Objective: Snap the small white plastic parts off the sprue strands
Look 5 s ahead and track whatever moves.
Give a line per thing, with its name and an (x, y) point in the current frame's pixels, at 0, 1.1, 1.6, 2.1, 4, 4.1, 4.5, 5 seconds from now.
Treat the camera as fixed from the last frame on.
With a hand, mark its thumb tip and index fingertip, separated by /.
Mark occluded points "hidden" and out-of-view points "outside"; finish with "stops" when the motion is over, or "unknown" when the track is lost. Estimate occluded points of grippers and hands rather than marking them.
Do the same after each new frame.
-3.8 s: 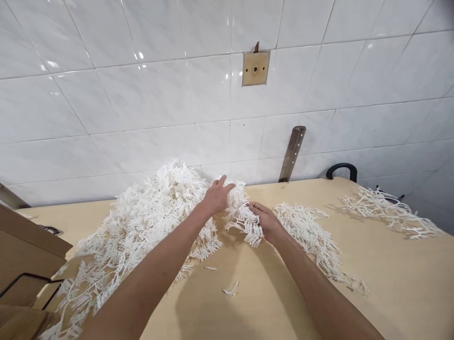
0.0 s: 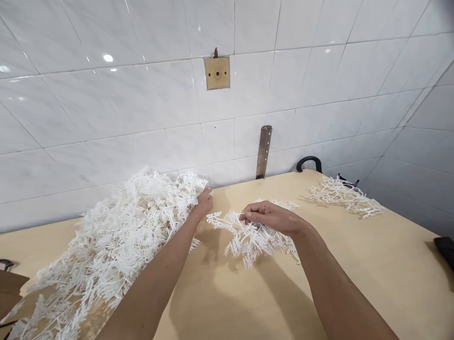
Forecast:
white plastic sprue strand with small parts: (250, 236) (258, 246) (242, 249) (236, 242) (237, 223) stops
left hand: (216, 192)/(215, 188) (222, 206)/(240, 223) (241, 235)/(243, 244) (236, 229)/(229, 239) (245, 226)/(238, 235) (245, 225)/(238, 234) (248, 227)/(246, 234) (250, 228)/(243, 238)
right hand: (246, 214)/(242, 222) (249, 229)/(255, 236) (235, 216)/(238, 221) (227, 193)/(229, 197) (253, 225)/(254, 235) (254, 225)/(254, 236) (251, 231)/(253, 238) (250, 229)/(255, 239)

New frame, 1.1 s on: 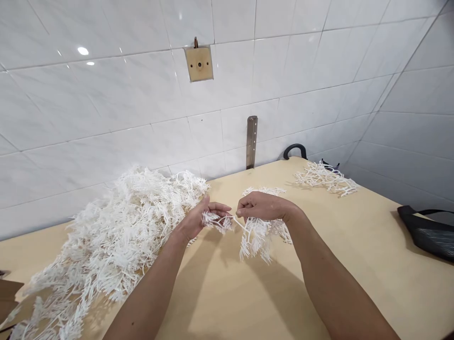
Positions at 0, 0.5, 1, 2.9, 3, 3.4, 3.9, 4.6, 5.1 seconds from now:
white plastic sprue strand with small parts: (247, 230) (232, 234) (228, 228) (228, 212) (228, 211) (230, 212) (229, 213) stops
left hand: (212, 196)/(230, 211) (231, 222)/(234, 230) (227, 217)/(222, 227) (235, 214)/(230, 223) (235, 213)/(230, 222) (238, 214)/(237, 221) (240, 215)/(234, 225) stops
right hand: (239, 215)/(245, 221) (224, 204)/(228, 209) (217, 185)/(219, 189) (243, 212)/(244, 221) (243, 212)/(244, 222) (241, 217)/(244, 225) (240, 216)/(245, 225) (243, 219)/(244, 219) (242, 217)/(240, 216)

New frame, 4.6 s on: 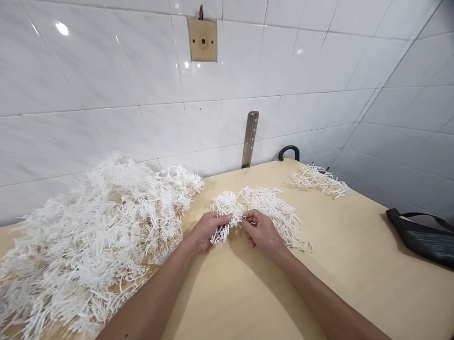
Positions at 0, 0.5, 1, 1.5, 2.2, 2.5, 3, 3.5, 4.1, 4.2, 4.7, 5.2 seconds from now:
right hand: (242, 220)/(242, 220) (242, 219)/(238, 217) (243, 219)/(241, 224) (246, 214)/(243, 218) (244, 218)/(241, 221) (240, 219)/(238, 221) (240, 219)/(238, 220) (241, 219)/(239, 222) (259, 211)/(257, 210) (246, 216)/(244, 217) (240, 220)/(236, 220) (257, 212)/(254, 216)

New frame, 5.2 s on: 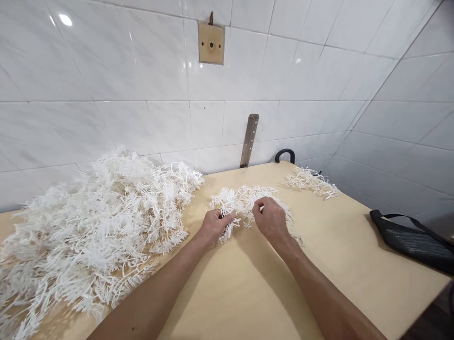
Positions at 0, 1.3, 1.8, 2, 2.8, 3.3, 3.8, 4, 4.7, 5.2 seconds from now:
right hand: (254, 208)/(252, 211) (244, 214)/(242, 218) (249, 210)/(246, 211) (237, 216)/(234, 215) (238, 218)/(236, 221) (237, 219)/(235, 224) (263, 205)/(264, 207) (257, 206)/(256, 207) (237, 218)/(235, 219) (238, 215)/(236, 220)

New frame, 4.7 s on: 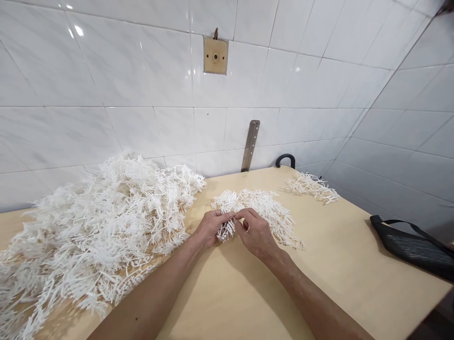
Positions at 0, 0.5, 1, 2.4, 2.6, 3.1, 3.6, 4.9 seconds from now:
left hand: (237, 212)/(232, 218) (238, 214)/(230, 221) (234, 209)/(230, 220) (241, 218)/(238, 215) (241, 223)/(237, 217) (241, 218)/(234, 223) (243, 219)/(229, 224) (240, 216)/(230, 223)
right hand: (239, 220)/(236, 221) (239, 218)/(237, 223) (265, 208)/(264, 210) (244, 219)/(243, 223) (245, 218)/(244, 222) (247, 218)/(246, 221) (244, 219)/(242, 218) (262, 211)/(262, 211)

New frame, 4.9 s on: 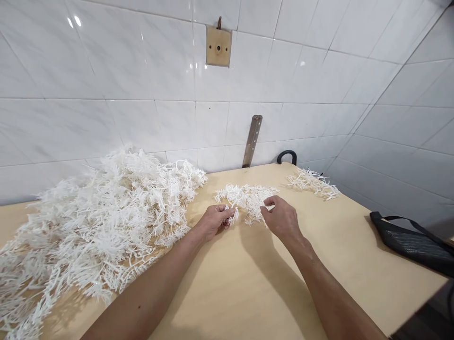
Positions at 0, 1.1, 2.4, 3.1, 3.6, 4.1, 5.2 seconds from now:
right hand: (263, 206)/(262, 206) (244, 213)/(242, 217) (243, 214)/(240, 218) (242, 214)/(239, 219) (247, 209)/(245, 212) (239, 214)/(238, 220) (238, 218)/(239, 221)

